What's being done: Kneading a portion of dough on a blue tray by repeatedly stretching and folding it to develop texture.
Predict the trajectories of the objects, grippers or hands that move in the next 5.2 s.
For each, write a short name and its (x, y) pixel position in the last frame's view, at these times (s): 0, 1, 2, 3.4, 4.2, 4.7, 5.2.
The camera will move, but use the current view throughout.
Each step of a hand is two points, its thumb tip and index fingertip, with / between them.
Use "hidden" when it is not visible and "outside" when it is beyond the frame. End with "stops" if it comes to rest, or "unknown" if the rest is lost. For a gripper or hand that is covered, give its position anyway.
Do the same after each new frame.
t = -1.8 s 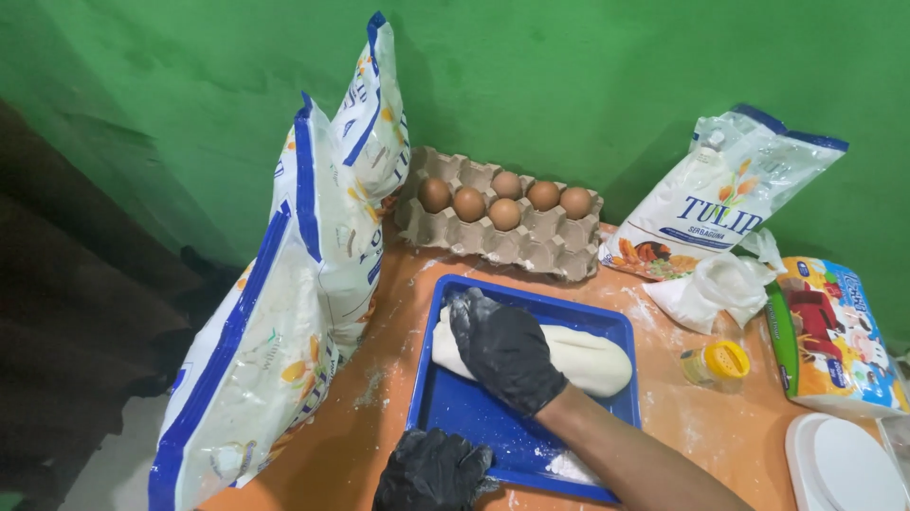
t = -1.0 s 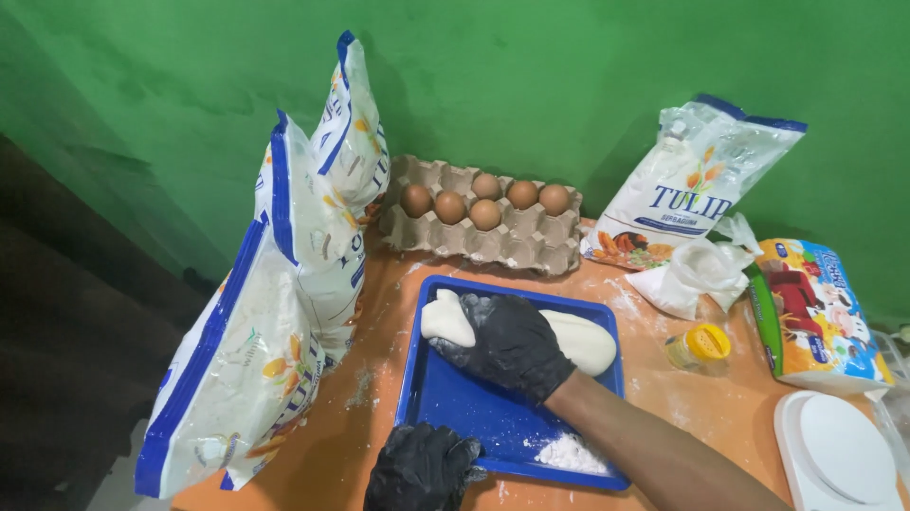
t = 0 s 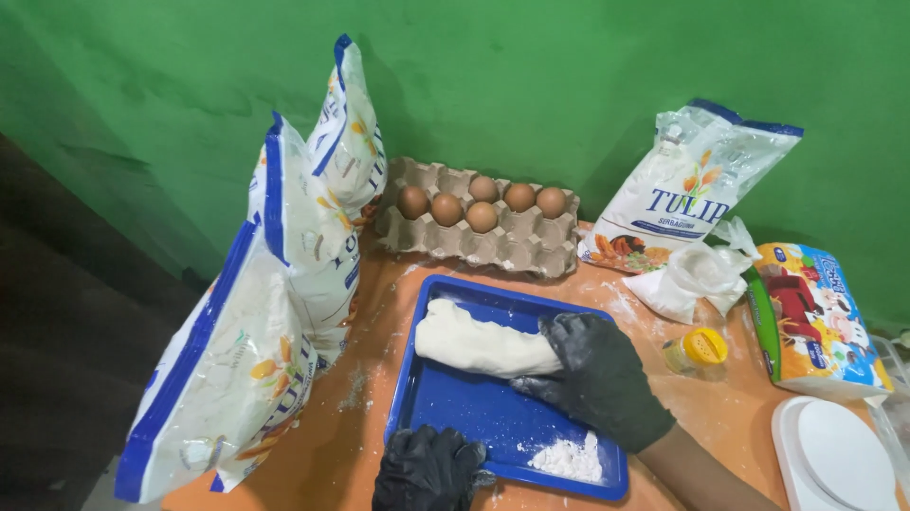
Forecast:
white dough: (512, 346) (521, 343) (513, 314) (515, 364) (522, 340) (522, 339) (605, 246)
left hand: (475, 463)/(475, 450) (472, 463)/(475, 447) (468, 469)/(473, 446) (474, 474)/(480, 447) stops
right hand: (511, 394)/(537, 331) (420, 345)/(433, 313) (491, 248)/(501, 212) (482, 385)/(490, 307) (418, 370)/(429, 294) (422, 370)/(434, 290) (609, 209)/(681, 137)

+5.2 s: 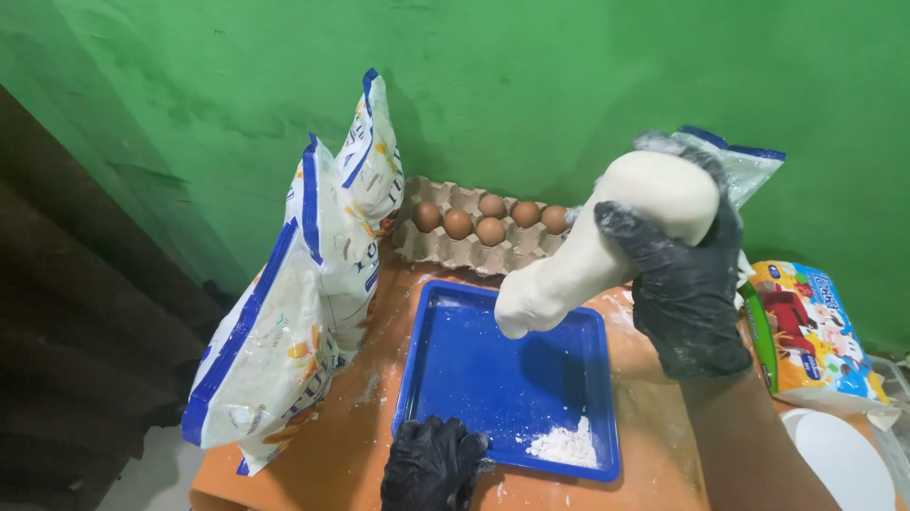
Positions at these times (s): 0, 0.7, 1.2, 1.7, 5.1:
white dough: (597, 250) (492, 309) (504, 327) (532, 349) (499, 347)
left hand: (480, 481)/(487, 448) (482, 459)/(477, 443) (477, 466)/(477, 441) (474, 454)/(477, 439) (492, 439)/(478, 405)
right hand: (600, 217)/(661, 156) (496, 289)/(532, 245) (539, 301)/(569, 267) (439, 382)/(437, 303) (518, 396)/(520, 324)

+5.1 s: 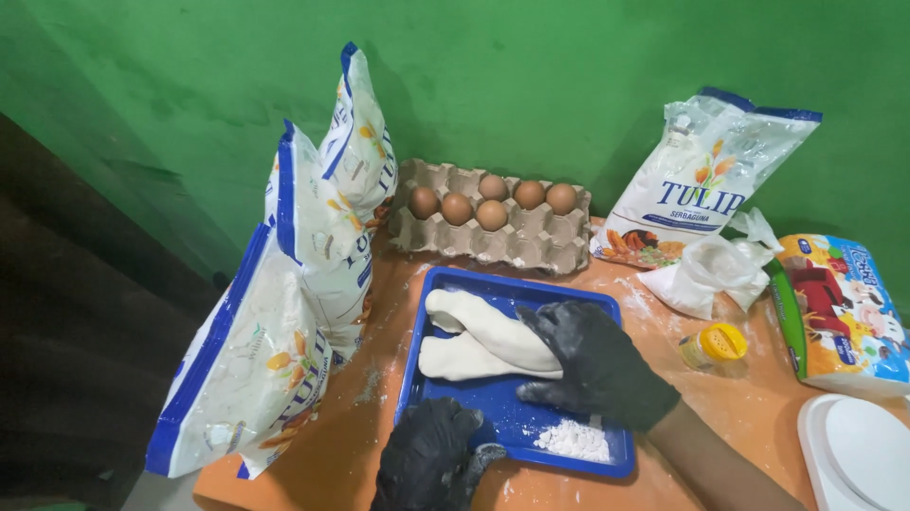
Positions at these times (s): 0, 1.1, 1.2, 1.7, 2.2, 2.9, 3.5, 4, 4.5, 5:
white dough: (500, 341) (541, 290) (535, 283) (555, 316) (556, 304) (535, 344) (551, 334) (546, 330) (538, 318) (528, 303)
left hand: (492, 443)/(477, 406) (542, 277)/(527, 233) (529, 254)/(518, 214) (542, 298)/(545, 231) (596, 373)/(548, 232) (562, 342)/(554, 307) (579, 351)/(558, 293) (588, 353)/(539, 310) (533, 288)/(528, 290) (523, 287)/(503, 219)
right hand: (522, 392)/(522, 316) (596, 237)/(590, 239) (581, 255)/(572, 261) (552, 348)/(527, 291) (574, 319)/(573, 287) (531, 323)/(533, 328) (609, 245)/(573, 216) (584, 282)/(584, 258) (566, 276)/(561, 249) (533, 285)/(543, 263)

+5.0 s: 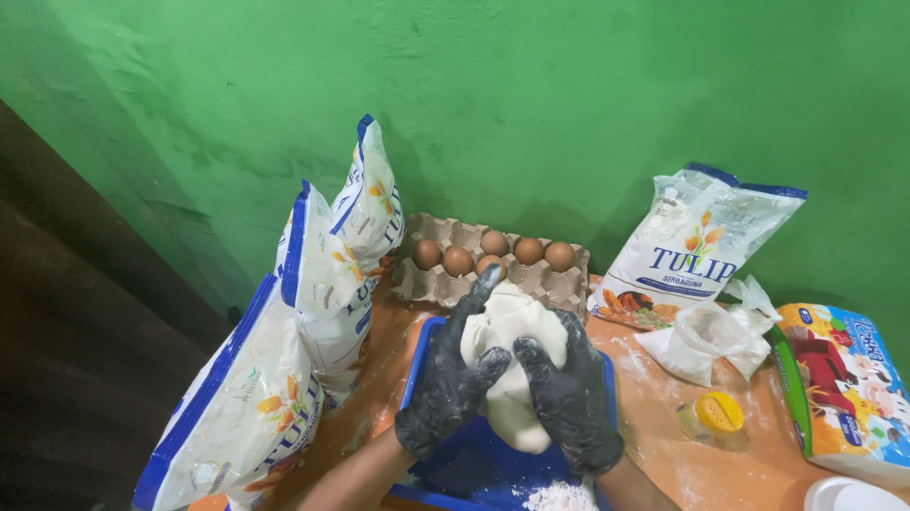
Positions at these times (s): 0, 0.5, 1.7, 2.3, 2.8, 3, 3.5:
white dough: (512, 358) (499, 395) (540, 369) (529, 325) (552, 313) (543, 301) (518, 318)
left hand: (502, 343)/(490, 277) (477, 325)/(481, 359) (549, 390)/(525, 364) (518, 403)/(482, 285) (537, 378)/(522, 345) (528, 374)/(524, 331) (518, 349)/(514, 335)
right hand: (519, 340)/(532, 319) (499, 357)/(507, 317) (564, 319)/(570, 323) (536, 338)/(555, 313) (553, 352)/(557, 307) (536, 348)/(541, 327) (532, 359)/(539, 316)

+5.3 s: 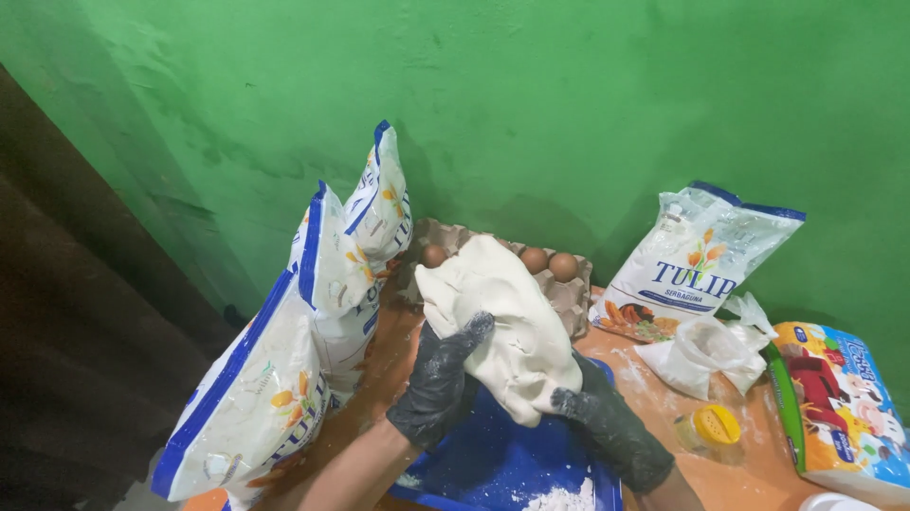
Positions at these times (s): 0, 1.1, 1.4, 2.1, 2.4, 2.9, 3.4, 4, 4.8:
white dough: (500, 326) (542, 356) (521, 360) (538, 375) (539, 379) (534, 390) (528, 395) (518, 383) (514, 377)
left hand: (485, 292)/(456, 275) (495, 342)/(491, 308) (489, 345)/(500, 320) (520, 354)/(513, 316) (528, 365)/(522, 327) (540, 377)/(535, 341) (531, 365)/(527, 340) (510, 342)/(511, 332) (489, 340)/(506, 324)
right hand: (537, 398)/(523, 344) (593, 366)/(604, 341) (582, 372)/(614, 327) (589, 361)/(601, 342) (582, 363)/(576, 333) (564, 369)/(555, 357) (553, 353)/(540, 339) (574, 351)/(568, 333) (589, 337)/(587, 321)

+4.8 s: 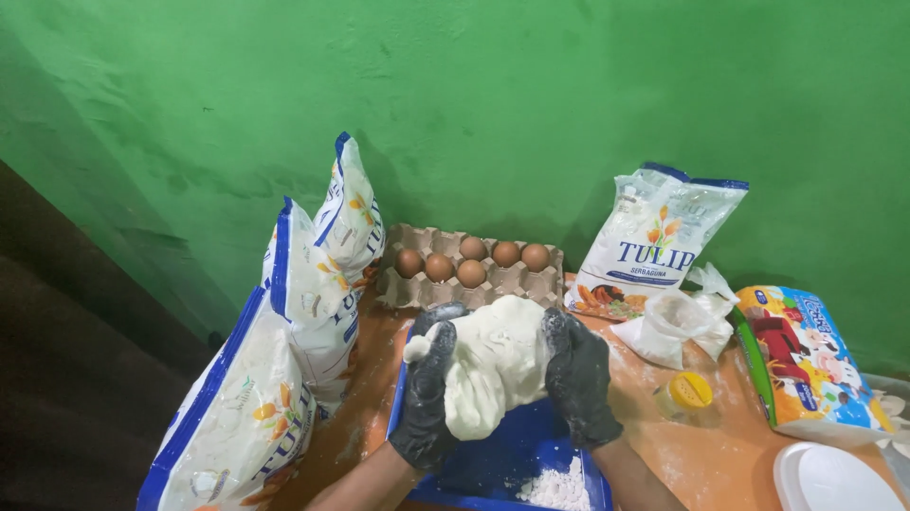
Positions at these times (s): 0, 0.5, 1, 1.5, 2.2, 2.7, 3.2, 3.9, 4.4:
white dough: (493, 363) (523, 392) (520, 409) (512, 377) (512, 382) (502, 365) (509, 370) (477, 353) (490, 361)
left hand: (461, 328)/(477, 312) (489, 385)/(512, 357) (528, 383)/(538, 358) (517, 366)/(496, 308) (507, 368)/(504, 318) (497, 346)/(486, 299) (506, 356)/(491, 307) (452, 319)/(448, 296) (499, 329)/(478, 279)
right hand: (562, 318)/(560, 303) (536, 319)/(545, 322) (524, 309)/(538, 334) (546, 312)/(550, 270) (522, 331)/(537, 298) (527, 326)/(542, 280) (534, 324)/(534, 285) (496, 318)/(515, 309) (502, 337)/(508, 303)

